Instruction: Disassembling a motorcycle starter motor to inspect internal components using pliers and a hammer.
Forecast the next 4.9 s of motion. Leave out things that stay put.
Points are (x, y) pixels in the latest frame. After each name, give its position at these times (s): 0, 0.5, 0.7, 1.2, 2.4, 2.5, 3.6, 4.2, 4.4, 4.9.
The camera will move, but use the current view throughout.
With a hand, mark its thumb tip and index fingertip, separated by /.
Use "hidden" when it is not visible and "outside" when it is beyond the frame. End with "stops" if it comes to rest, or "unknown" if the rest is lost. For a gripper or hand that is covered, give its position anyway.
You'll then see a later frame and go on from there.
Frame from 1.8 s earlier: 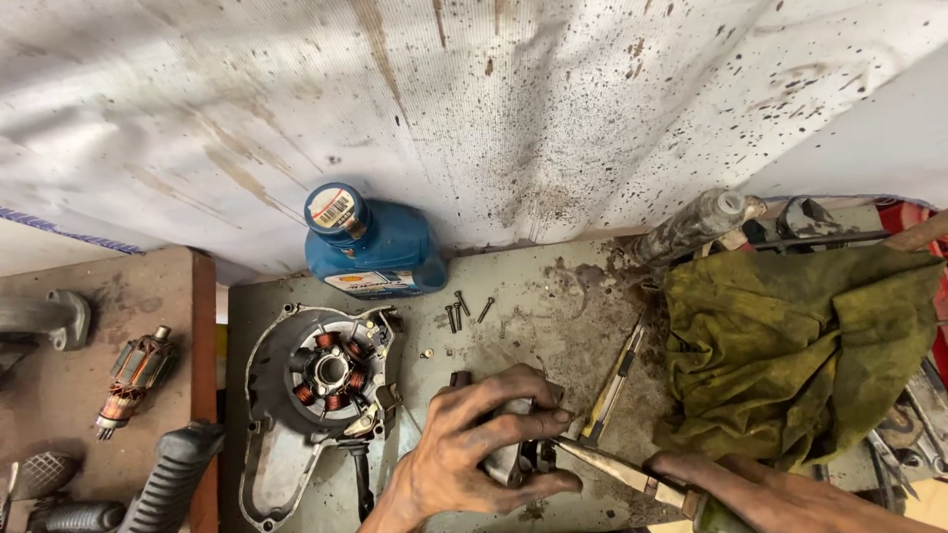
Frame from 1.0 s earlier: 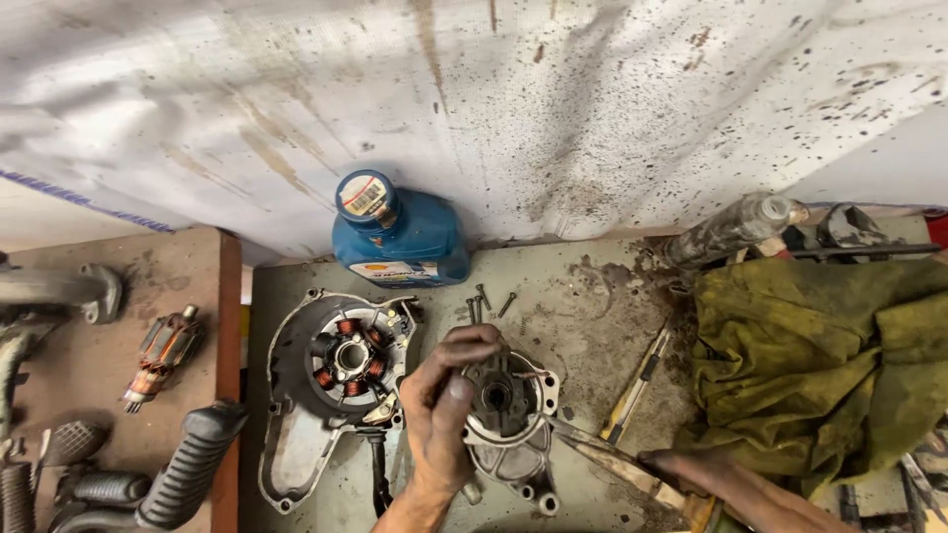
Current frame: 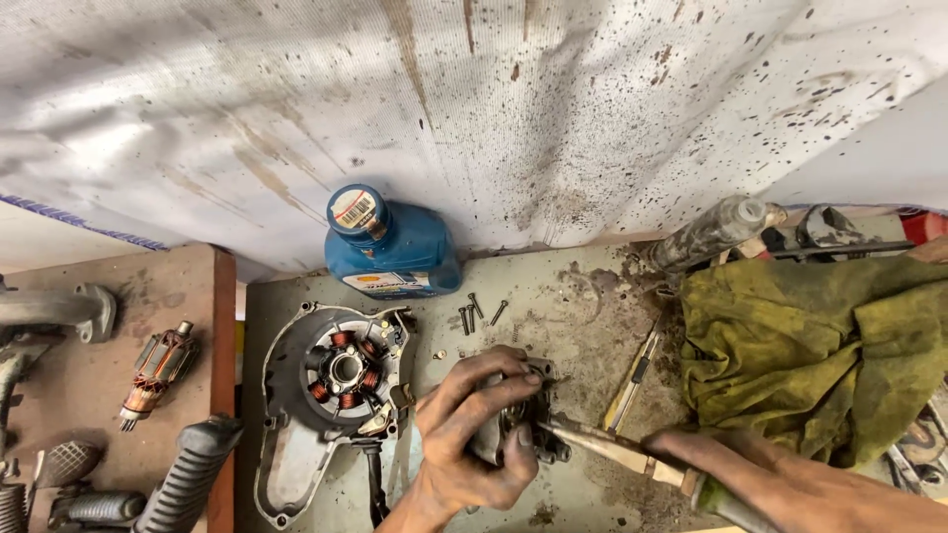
grey metal starter motor housing: (523, 419) (510, 422) (512, 422) (533, 430) (543, 424) (541, 425) (505, 398) (601, 427) (606, 422) (592, 414)
needle-nose pliers with yellow-green handles: (667, 472) (665, 490) (667, 481) (663, 458) (671, 473) (673, 473) hidden (743, 368) (733, 366) (701, 332)
left hand: (521, 422)/(527, 379) (563, 485)/(541, 436) (550, 471)/(540, 427) (539, 447)/(530, 400) (573, 455)/(556, 421) (577, 457)/(565, 422) (452, 391)/(466, 343) (557, 500)/(566, 408) (571, 487)/(570, 410) (580, 485)/(557, 411)
right hand: outside/(665, 443) (720, 531)/(687, 454) outside/(679, 447) outside/(675, 419) (711, 527)/(695, 430) (727, 514)/(700, 426) unknown

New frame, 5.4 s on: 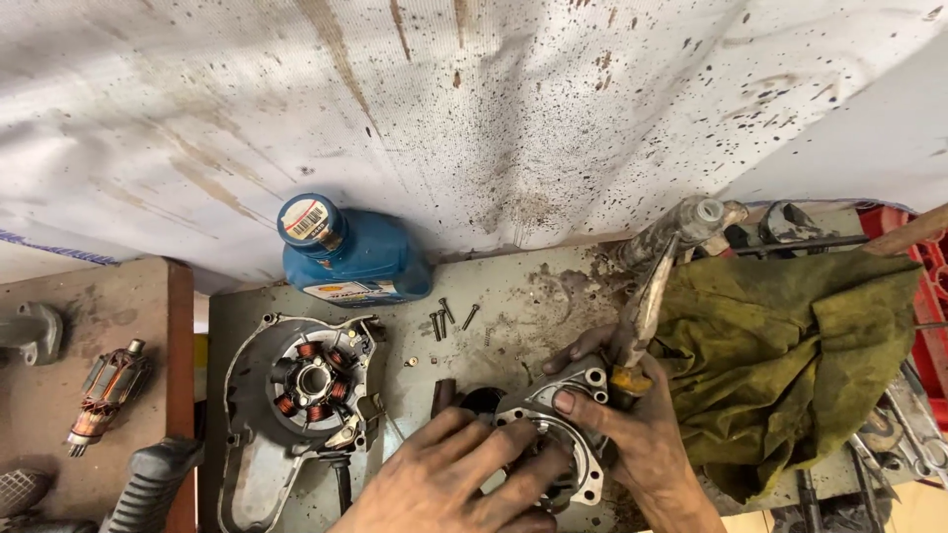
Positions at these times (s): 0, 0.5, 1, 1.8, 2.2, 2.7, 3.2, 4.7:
grey metal starter motor housing: (551, 438) (557, 467) (554, 482) (537, 481) (538, 477) (540, 465) (550, 451) (540, 481)
needle-nose pliers with yellow-green handles: (635, 343) (581, 344) (593, 351) (575, 354) (586, 354) (577, 338) (616, 344) (567, 349)
left hand: (544, 527)/(557, 452) outside/(575, 482) outside/(569, 482) outside/(570, 497) outside/(567, 484) outside/(567, 466) (547, 529)/(554, 450) outside/(571, 506)
right hand: (563, 399)/(579, 353) (574, 416)/(566, 346) (575, 428)/(555, 362) (565, 426)/(559, 354) (572, 425)/(551, 352) (564, 410)/(560, 338) (560, 409)/(568, 354) (557, 432)/(560, 354)

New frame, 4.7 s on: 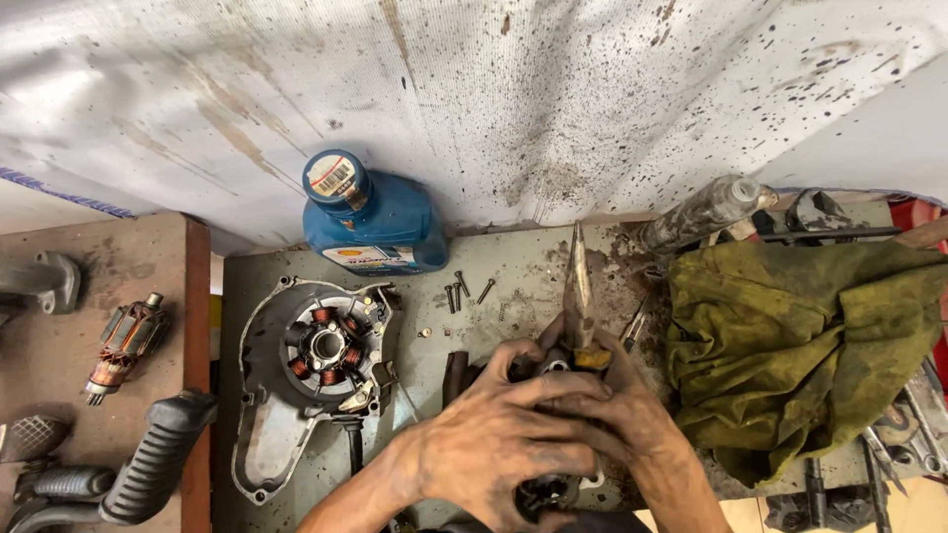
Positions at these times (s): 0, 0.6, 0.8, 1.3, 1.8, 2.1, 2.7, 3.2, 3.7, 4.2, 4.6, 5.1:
grey metal starter motor housing: (554, 452) (564, 436) (569, 436) (554, 424) (554, 416) (554, 411) (554, 418) (563, 414) (547, 408) (494, 390) (489, 415) (490, 453)
needle-nose pliers with yellow-green handles: (585, 326) (596, 329) (602, 329) (598, 321) (596, 318) (600, 315) (633, 318) (679, 325) (669, 345) (627, 355) (613, 367) (568, 349)
left hand: (557, 532)/(588, 475) outside/(602, 510) (588, 530)/(603, 502) (582, 498)/(584, 481) (585, 484)/(584, 462) (586, 454)/(583, 438) (582, 459)/(542, 391) (580, 470)/(531, 379) (545, 455)/(499, 338) (437, 391)/(449, 342) (445, 373)/(476, 357) (433, 435)/(483, 399)
right hand: (572, 406)/(577, 332) (590, 408)/(570, 327) (582, 406)/(574, 322) (555, 397)/(557, 339) (557, 385)/(559, 326) (556, 377)/(560, 326) (568, 382)/(578, 319) (583, 383)/(608, 330) (579, 376)/(607, 332) (566, 395)/(586, 347) (597, 401)/(623, 359) (574, 388)/(583, 340)

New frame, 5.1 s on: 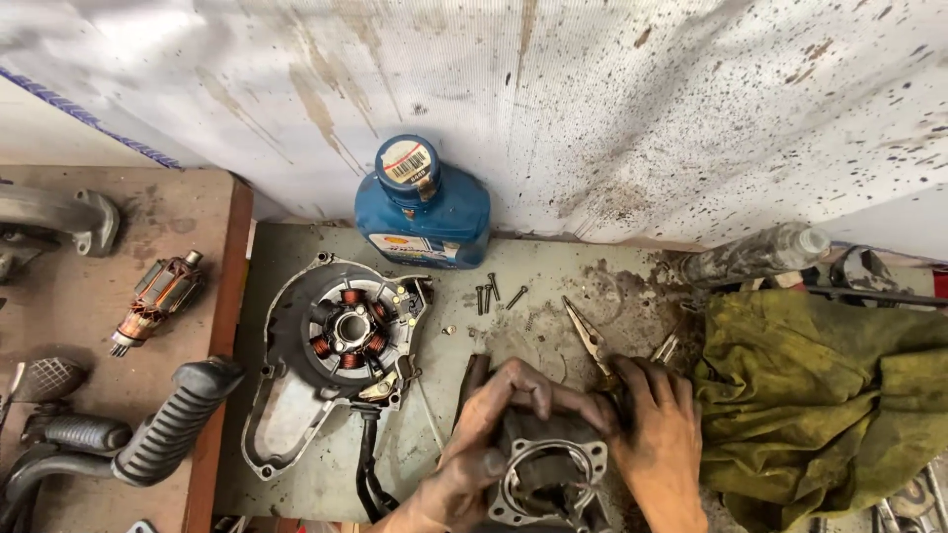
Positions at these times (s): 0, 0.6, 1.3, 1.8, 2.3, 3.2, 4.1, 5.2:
grey metal starter motor housing: (548, 468) (562, 479) (552, 470) (560, 472) (559, 474) (526, 457) (524, 429) (515, 432)
needle-nose pliers with yellow-green handles: (604, 364) (620, 372) (620, 372) (620, 372) (620, 372) (620, 372) (662, 441) (624, 442)
left hand: (496, 442)/(537, 408) (570, 511)/(543, 453) (531, 422)/(550, 412) (544, 432)/(553, 413) (559, 511)/(558, 437) (483, 452)/(516, 445) (494, 379)/(522, 371) (495, 384)/(522, 382)
right hand: (602, 403)/(619, 356) (585, 465)/(588, 434) (577, 434)/(574, 414) (582, 435)/(579, 417) (585, 482)/(571, 384) (554, 487)/(563, 382) (651, 475)/(665, 431) (676, 472)/(674, 445)

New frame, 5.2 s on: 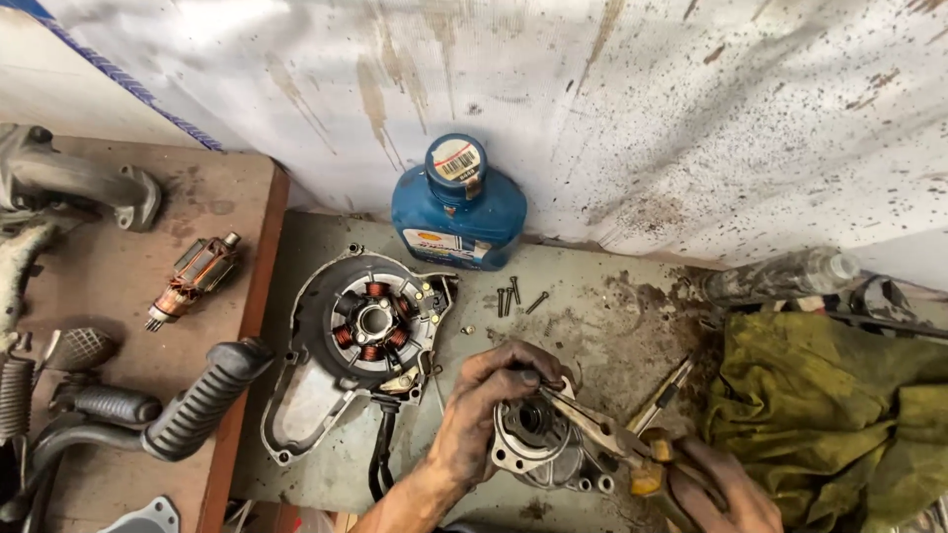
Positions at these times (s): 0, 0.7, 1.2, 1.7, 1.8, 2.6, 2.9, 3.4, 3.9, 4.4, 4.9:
grey metal starter motor housing: (539, 437) (538, 435) (527, 414) (558, 446) (565, 458) (528, 382) (520, 375) (491, 375) (526, 392) (556, 407) (571, 438)
needle-nose pliers with yellow-green handles: (631, 456) (651, 463) (657, 440) (664, 412) (686, 404) (673, 425) (673, 398) (591, 337) stops
left hand: (521, 388)/(547, 387) (511, 388)/(540, 387) (480, 351)/(528, 357) (500, 425)/(533, 385) (514, 440)/(541, 405) (464, 366)/(525, 322) (463, 364)/(511, 319) (441, 397)/(482, 314) (505, 440)/(508, 327) (515, 411)/(563, 349) (563, 463)/(565, 381)

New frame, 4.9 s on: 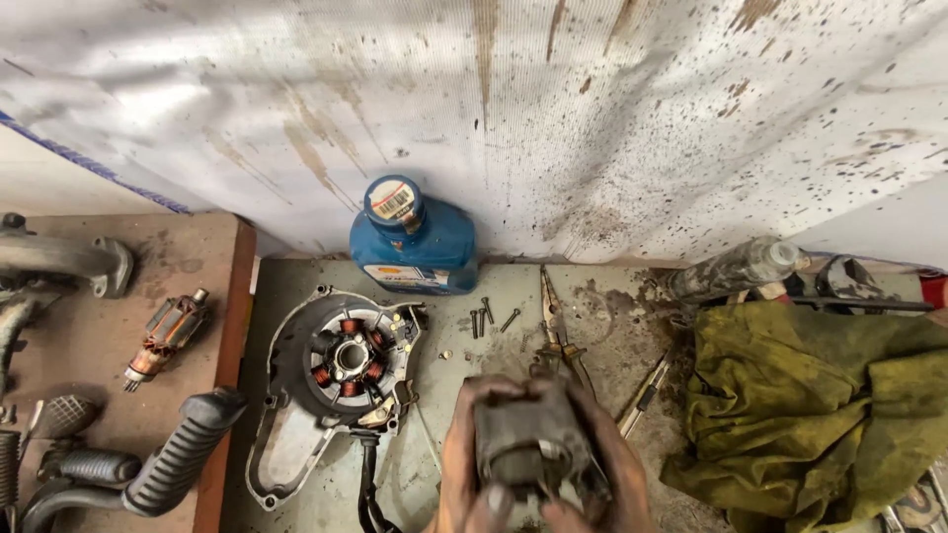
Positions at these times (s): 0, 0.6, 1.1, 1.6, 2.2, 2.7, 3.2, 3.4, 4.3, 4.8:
grey metal starter motor housing: (533, 449) (530, 474) (538, 464) (530, 444) (515, 437) (516, 443) (517, 456) (516, 456) (545, 489) (551, 511)
left hand: (514, 474)/(521, 394) (501, 485)/(514, 435) (505, 483)/(522, 411) (511, 498)/(498, 389) (505, 481)/(490, 367) (493, 477)/(497, 390) (494, 478)/(501, 405) (490, 472)/(501, 406) (524, 500)/(521, 447) (500, 499)/(530, 487)
right hand: (553, 483)/(569, 380) (592, 453)/(571, 411) (548, 494)/(571, 403) (556, 488)/(549, 392) (561, 482)/(543, 399) (537, 500)/(550, 430) (533, 494)/(539, 398) (533, 488)/(539, 399) (571, 483)/(568, 411) (587, 485)/(573, 439)

